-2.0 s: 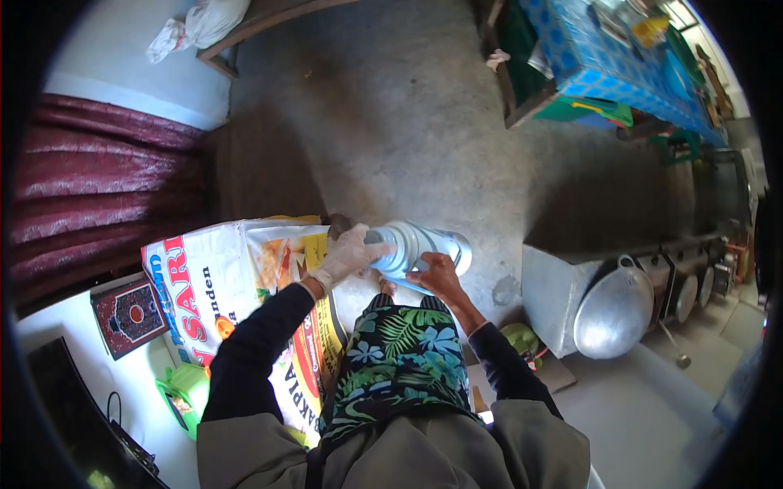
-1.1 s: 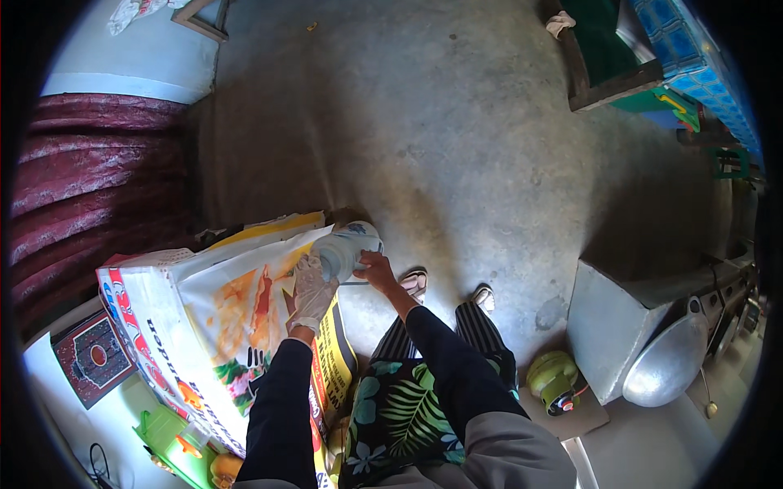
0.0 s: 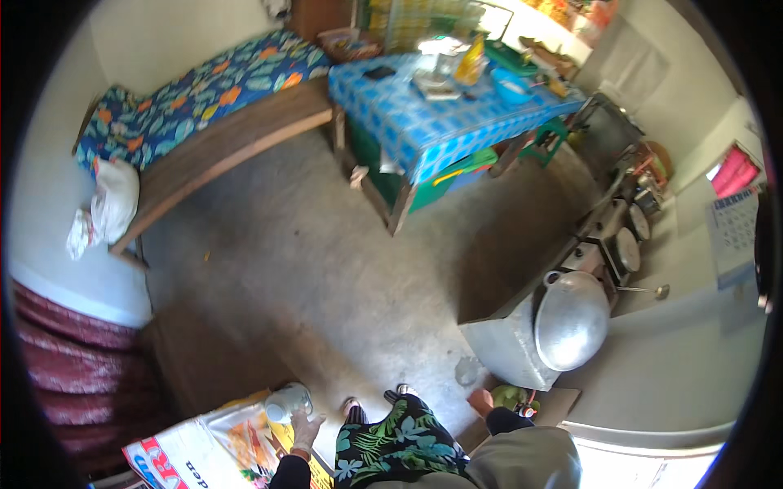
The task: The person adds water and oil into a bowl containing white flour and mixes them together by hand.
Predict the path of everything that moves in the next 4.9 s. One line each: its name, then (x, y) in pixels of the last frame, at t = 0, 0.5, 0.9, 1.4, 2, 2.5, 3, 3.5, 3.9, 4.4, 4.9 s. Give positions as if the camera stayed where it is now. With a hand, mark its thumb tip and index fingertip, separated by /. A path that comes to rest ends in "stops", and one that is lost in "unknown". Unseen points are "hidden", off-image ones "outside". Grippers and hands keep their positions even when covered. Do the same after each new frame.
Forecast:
clear plastic measuring cup: hidden (531, 82) (531, 82) (531, 82) (531, 82) (531, 82) (529, 82) (539, 73) (545, 63) (533, 60) (529, 63)
pink plastic spatula: hidden hidden hidden (540, 82) (540, 82) (540, 82) (540, 82) (552, 74) (558, 63) (549, 62) (541, 51)
left hand: (326, 418)/(303, 404) (386, 311)/(363, 306) (472, 193)/(453, 184) (544, 132)/(529, 125) (553, 118)/(537, 102) (536, 99)/(515, 88) (533, 96)/(514, 87) (542, 86)/(526, 79) (550, 76)/(534, 70) (535, 68)/(513, 62) (532, 75)/(509, 63)
right hand: (470, 401)/(472, 402) (472, 413)/(474, 415) (523, 265)/(519, 267) (552, 187)/(549, 188) (552, 120)/(550, 116) (537, 97)/(531, 81) (535, 92)/(524, 76) (545, 83)/(535, 66) (549, 76)/(537, 57) (542, 72)/(539, 60) (530, 66)/(529, 63)

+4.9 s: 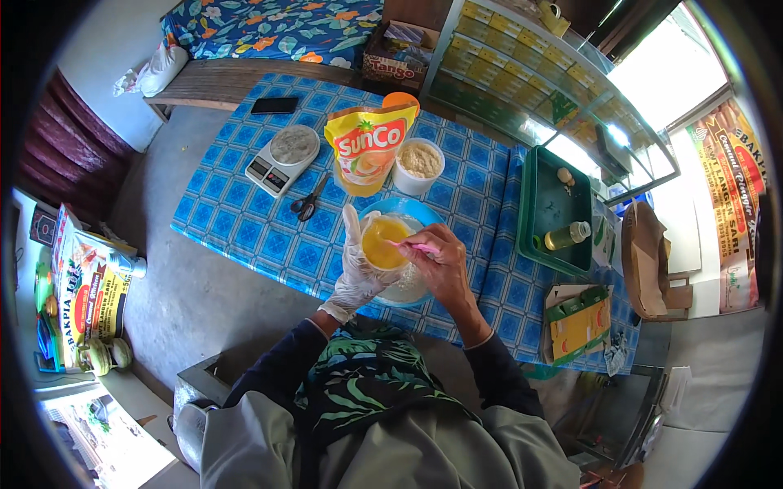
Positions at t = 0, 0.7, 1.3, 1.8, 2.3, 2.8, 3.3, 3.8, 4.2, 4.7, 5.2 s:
clear plastic measuring cup: (387, 242) (390, 247) (394, 250) (394, 249) (391, 244) (382, 240) (382, 235) (382, 233) (376, 248) (386, 242) (404, 240)
pink plastic spatula: (414, 246) (410, 242) (412, 245) (413, 243) (417, 251) (456, 261) (438, 266) (455, 271) (448, 245) (422, 263) (429, 254)
left hand: (407, 270)/(345, 207) (410, 275)/(363, 206) (407, 280)/(368, 209) (400, 274)/(370, 207) (395, 268)/(373, 202) (380, 265)/(379, 195) (377, 246)/(409, 215) (378, 240)/(420, 184) (368, 254)/(406, 214) (373, 268)/(416, 227) (385, 274)/(422, 236)
right hand: (401, 250)/(407, 244) (397, 249)/(403, 241) (403, 246)/(408, 239) (405, 244)/(409, 239) (410, 254)/(414, 249) (461, 265)/(463, 261) (433, 271)/(438, 265) (448, 281)/(454, 275) (436, 247)/(439, 239) (420, 269)/(425, 266) (426, 272)/(423, 254)

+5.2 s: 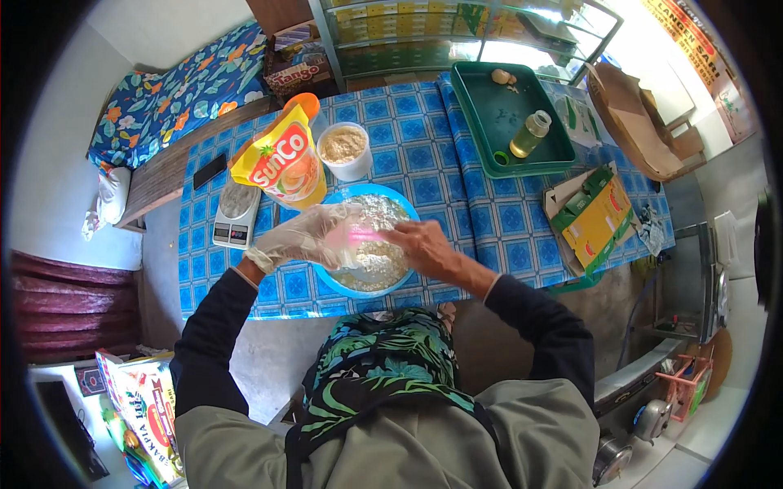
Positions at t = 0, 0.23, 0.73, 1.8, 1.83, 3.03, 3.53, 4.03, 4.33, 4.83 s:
clear plastic measuring cup: (339, 236) (341, 233) (344, 216) (346, 211) (344, 212) (337, 210) (338, 207) (343, 206) (341, 209) (343, 214)
pink plastic spatula: (373, 235) (378, 231) (364, 245) (375, 234) (374, 233) (378, 228) (382, 226) (380, 231) (387, 225) (386, 225)
left hand: (342, 276)/(366, 219) (346, 254)/(358, 201) (347, 232)/(357, 193) (345, 225)/(365, 199) (343, 227)/(363, 199) (339, 226)/(353, 190) (341, 235)/(344, 184) (344, 232)/(345, 182) (344, 236)/(349, 186) (342, 238)/(360, 191)
right hand: (396, 248)/(382, 233) (395, 238)/(387, 230) (389, 265)/(377, 245) (383, 242)/(376, 229) (384, 241)/(376, 229) (395, 244)/(385, 237) (412, 241)/(404, 232) (411, 242)/(404, 234) (431, 230)/(414, 223) (418, 229)/(406, 223)

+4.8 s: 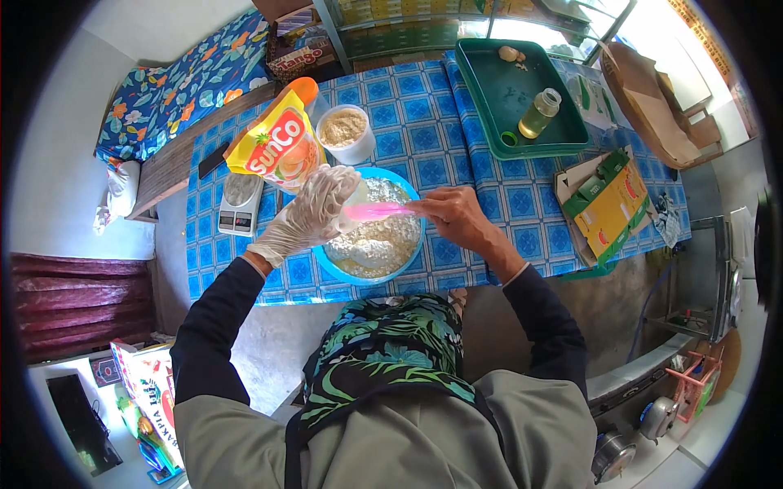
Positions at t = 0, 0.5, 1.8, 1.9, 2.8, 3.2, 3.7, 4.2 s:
clear plastic measuring cup: (340, 199) (341, 202) (340, 215) (340, 215) (334, 238) (330, 243) (336, 238) (347, 233)
pink plastic spatula: (385, 210) (384, 209) (382, 222) (386, 218) (365, 212) (363, 216) (379, 218) (377, 220)
left hand: (341, 223)/(357, 175) (341, 228)/(358, 176) (336, 238)/(359, 190) (336, 241)/(360, 192) (334, 258)/(359, 209) (325, 260)/(355, 220) (333, 268)/(362, 214) (348, 267)/(367, 207)
right hand: (420, 214)/(406, 208) (419, 211)/(406, 204) (424, 216)/(406, 213) (429, 214)/(410, 210) (407, 216)/(390, 206) (412, 216)/(386, 212) (415, 229)/(399, 220) (413, 232)/(394, 219)

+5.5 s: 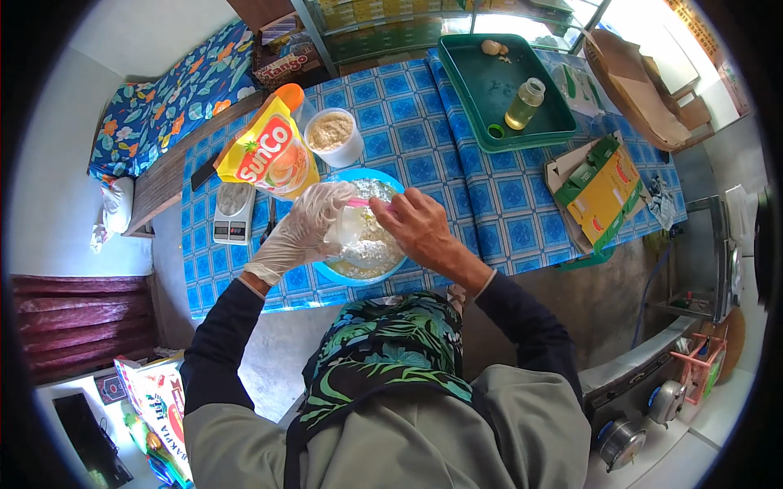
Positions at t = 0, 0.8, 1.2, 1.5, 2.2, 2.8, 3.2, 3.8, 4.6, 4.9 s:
clear plastic measuring cup: (341, 221) (327, 218) (322, 227) (324, 230) (314, 254) (317, 264) (325, 256) (341, 239) (334, 225) (330, 214)
pink plastic spatula: (363, 203) (358, 238) (367, 218) (360, 233) (356, 233) (349, 225) (347, 227) (369, 262) (363, 204) (360, 244)
left hand: (341, 240)/(353, 194) (325, 235)/(344, 193) (326, 247)/(336, 203) (328, 253)/(332, 206) (316, 268)/(339, 226) (300, 267)/(334, 242) (322, 254)/(346, 238) (345, 254)/(365, 213) (340, 242)/(349, 194) (331, 227)/(347, 190)
right hand: (392, 221)/(375, 202) (375, 246)/(363, 236) (405, 241)/(386, 220) (399, 251)/(377, 234) (400, 239)/(380, 224) (391, 224)/(368, 216) (380, 233)/(358, 223) (384, 268)/(373, 263) (395, 217)/(369, 204) (382, 252)/(371, 243)

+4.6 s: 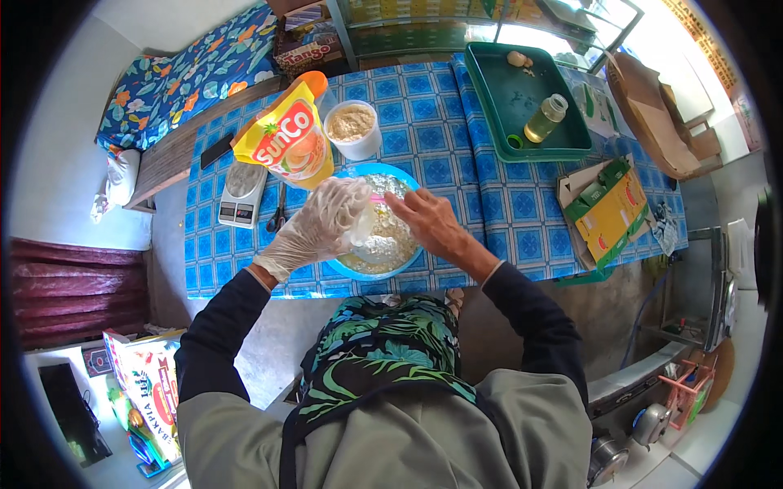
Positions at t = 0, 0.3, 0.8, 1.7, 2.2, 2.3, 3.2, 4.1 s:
clear plastic measuring cup: (350, 216) (347, 205) (334, 210) (333, 196) (338, 204) (340, 206) (351, 213) (278, 246)
pink plastic spatula: (380, 198) (373, 238) (377, 200) (394, 218) (386, 221) (387, 222) (392, 222) (412, 212)
left hand: (352, 234)/(369, 187) (345, 218)/(368, 182) (336, 229)/(346, 178) (339, 216)/(341, 170) (335, 224)/(351, 185) (338, 226)/(353, 185) (354, 241)/(355, 181) (303, 255)/(261, 235)
right hand: (410, 215)/(387, 199) (393, 249)/(383, 238) (417, 218)/(400, 200) (417, 244)/(410, 232) (418, 230)/(408, 219) (421, 230)/(410, 219) (417, 250)/(409, 238) (420, 214)/(419, 213)

